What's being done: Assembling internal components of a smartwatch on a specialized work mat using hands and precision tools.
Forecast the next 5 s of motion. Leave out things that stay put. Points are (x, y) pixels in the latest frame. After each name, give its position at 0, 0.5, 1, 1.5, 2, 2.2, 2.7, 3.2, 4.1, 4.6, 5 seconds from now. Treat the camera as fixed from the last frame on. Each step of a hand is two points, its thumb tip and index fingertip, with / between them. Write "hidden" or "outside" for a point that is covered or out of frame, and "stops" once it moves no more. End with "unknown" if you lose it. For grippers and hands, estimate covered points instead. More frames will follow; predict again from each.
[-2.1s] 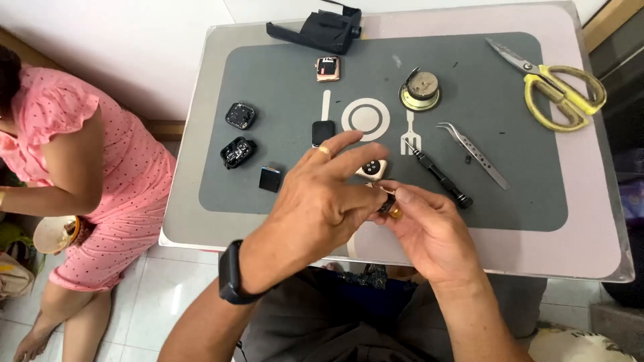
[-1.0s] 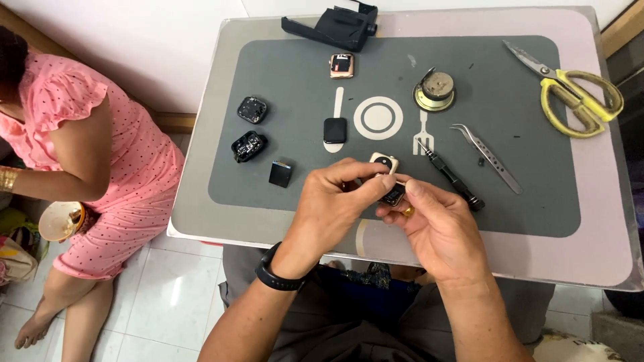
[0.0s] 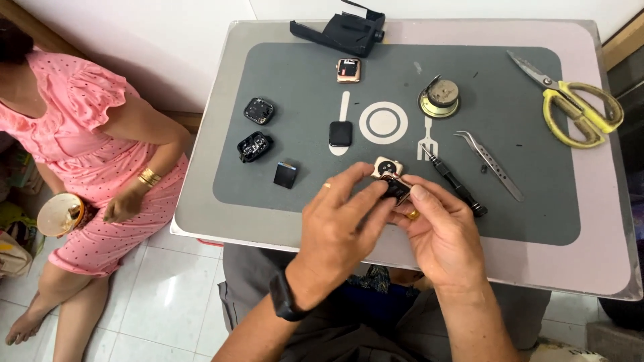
rose gold watch case: (395, 188) (398, 184) (402, 184) (403, 181) (403, 181) (407, 183) (407, 183) (397, 193) (384, 204) (373, 210) (327, 182)
small black watch battery: (395, 189) (395, 191) (382, 183) (401, 182) (403, 185) (406, 186) (406, 187) (398, 194) (385, 207) (375, 215) (328, 183)
left hand: (388, 200)/(386, 184) (406, 202)/(402, 194) (383, 190)/(381, 180) (404, 194)/(404, 178) (411, 192)/(394, 182) (412, 205)/(402, 188) (414, 201)/(404, 184) (409, 201)/(396, 178) (377, 198)/(387, 191) (377, 205)/(384, 201) (318, 172)/(331, 168)
right hand: (415, 191)/(405, 174) (421, 192)/(414, 177) (425, 192)/(416, 175) (422, 189)/(412, 176) (423, 191)/(415, 175) (427, 188)/(417, 172) (426, 191)/(418, 174) (419, 198)/(410, 180) (396, 202)/(395, 187) (386, 210)/(387, 197) (406, 207)/(412, 180)

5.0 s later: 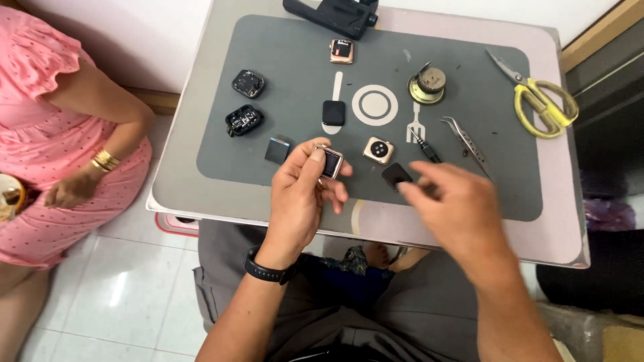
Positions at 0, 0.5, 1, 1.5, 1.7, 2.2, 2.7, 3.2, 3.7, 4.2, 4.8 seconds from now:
rose gold watch case: (328, 162) (338, 161) (350, 167) (348, 166) (349, 172) (352, 167) (362, 181) (374, 187) (375, 190) (372, 188) (375, 176)
black watch screen: (396, 176) (393, 183) (355, 167) (351, 161) (351, 167) (351, 161) (360, 175) (372, 180) (372, 184) (369, 182) (372, 174)
left hand: (320, 150)/(332, 148) (320, 159)/(338, 138) (341, 162)/(352, 145) (357, 193)/(354, 140) (368, 201)/(363, 150) (362, 187)/(354, 150) (374, 202)/(364, 159) (377, 206)/(375, 165) (377, 209)/(379, 178) (376, 206)/(376, 175) (376, 177)/(382, 161)
right hand: (402, 190)/(408, 164) (394, 189)/(399, 178) (356, 171)/(364, 163) (351, 170)/(362, 147) (355, 172)/(360, 158) (355, 170)/(362, 167) (367, 181)/(357, 163) (368, 189)/(360, 167) (369, 189)/(360, 170) (365, 191)/(359, 163) (373, 186)/(373, 136)

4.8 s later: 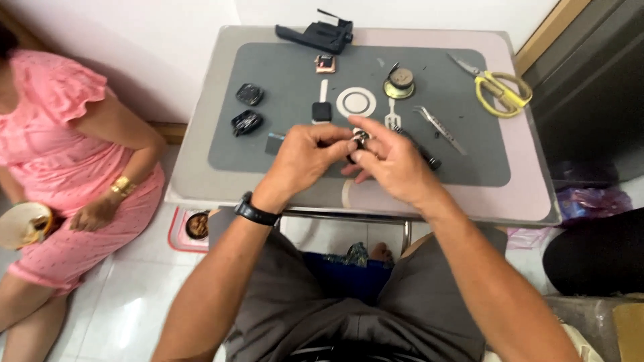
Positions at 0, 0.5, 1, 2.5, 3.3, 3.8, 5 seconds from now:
rose gold watch case: (355, 148) (382, 73) (381, 87) (378, 95) (372, 85) (346, 54) (353, 66)
black watch screen: (354, 151) (381, 76) (381, 90) (380, 99) (374, 89) (348, 57) (354, 69)
black precision screwdriver: (423, 152) (423, 152) (423, 152) (423, 152) (423, 152) (413, 122) (435, 55)
left hand: (355, 147)/(359, 134) (371, 76)/(378, 76) (377, 87)/(384, 79) (375, 96)/(383, 90) (369, 92)/(374, 83) (343, 59)/(348, 50) (351, 73)/(354, 65)
right hand: (355, 157)/(350, 117) (385, 89)/(387, 50) (385, 94)/(378, 93) (384, 102)/(378, 101) (388, 91)/(396, 84) (412, 136)/(404, 113) unknown

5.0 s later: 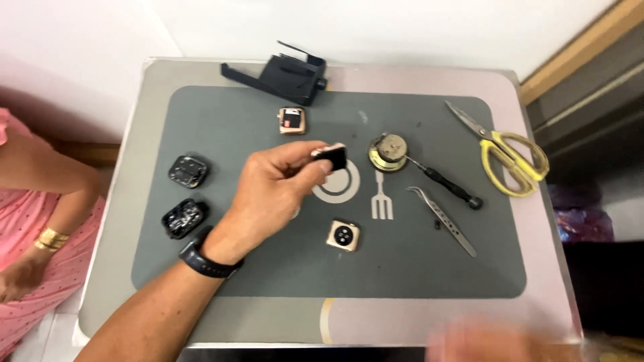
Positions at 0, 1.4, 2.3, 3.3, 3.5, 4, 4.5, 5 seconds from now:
rose gold watch case: (330, 155) (344, 177) (354, 201) (361, 184) (359, 181) (356, 187) stops
black watch screen: (332, 159) (346, 181) (354, 204) (361, 188) (360, 184) (356, 187) stops
curved metal tweezers: (446, 220) (459, 164) (443, 147) stops
left hand: (327, 167)/(332, 151) (341, 181)/(347, 184) (351, 207)/(362, 192) (354, 193)/(359, 178) (355, 193)/(359, 165) (353, 204)/(364, 169) (351, 203)/(351, 178) (348, 204)/(354, 170)

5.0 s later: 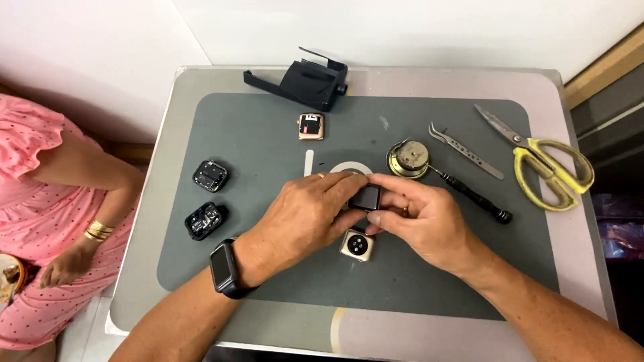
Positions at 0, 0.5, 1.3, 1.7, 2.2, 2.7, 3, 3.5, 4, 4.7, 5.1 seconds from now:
rose gold watch case: (365, 197) (371, 192) (367, 196) (371, 190) (368, 194) (370, 193) (376, 182) (376, 183) (367, 197) (367, 199) (362, 203)
small black watch battery: hidden hidden hidden hidden hidden (370, 194) (378, 183) (378, 183) hidden hidden hidden
black watch screen: (365, 197) (368, 192) (365, 196) (369, 190) (366, 195) (357, 214) (335, 237) (336, 244) (357, 202) stops
left hand: (361, 213)/(367, 179) (354, 200)/(358, 181) (356, 189)/(366, 172) (360, 181)/(350, 193) (358, 187)/(349, 198) (359, 189)/(354, 199) (363, 203)/(366, 200) (326, 241)/(333, 242) (351, 210)/(365, 189) (364, 197)/(366, 177) (358, 195)/(360, 202)
right hand: (375, 220)/(370, 175) (378, 215)/(373, 173) (375, 217)/(370, 177) (377, 215)/(373, 172) (375, 218)/(370, 176) (374, 219)/(370, 177) (380, 205)/(380, 167) (385, 201)/(378, 168) (377, 212)/(365, 178) (378, 217)/(365, 180) (376, 225)/(362, 179)

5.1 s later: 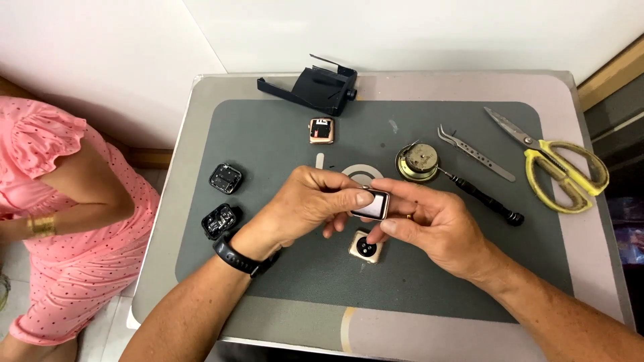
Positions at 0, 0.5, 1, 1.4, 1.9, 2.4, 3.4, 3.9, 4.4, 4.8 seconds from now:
rose gold watch case: (371, 204) (374, 202) (376, 202) (376, 208) (380, 211) (385, 197) (394, 192) (394, 199) (391, 202) (386, 202)
black watch screen: (370, 204) (374, 203) (377, 204) (377, 210) (380, 213) (383, 197) (392, 194) (393, 200) (390, 203) (387, 201)
left hand: (368, 197)/(370, 204) (371, 194)/(379, 205) (379, 207)/(383, 190) (378, 212)/(373, 211) (380, 217)/(368, 218) (377, 208)/(384, 175) (393, 207)/(387, 171) (402, 213)/(403, 168) (388, 206)/(396, 172) (379, 197)/(387, 188)
right hand: (386, 227)/(371, 181) (390, 224)/(375, 179) (389, 221)/(376, 183) (386, 224)/(374, 190) (381, 228)/(367, 195) (398, 205)/(378, 179) (404, 189)/(385, 172) (402, 195)/(377, 180) (392, 206)/(372, 189) (398, 208)/(382, 168)

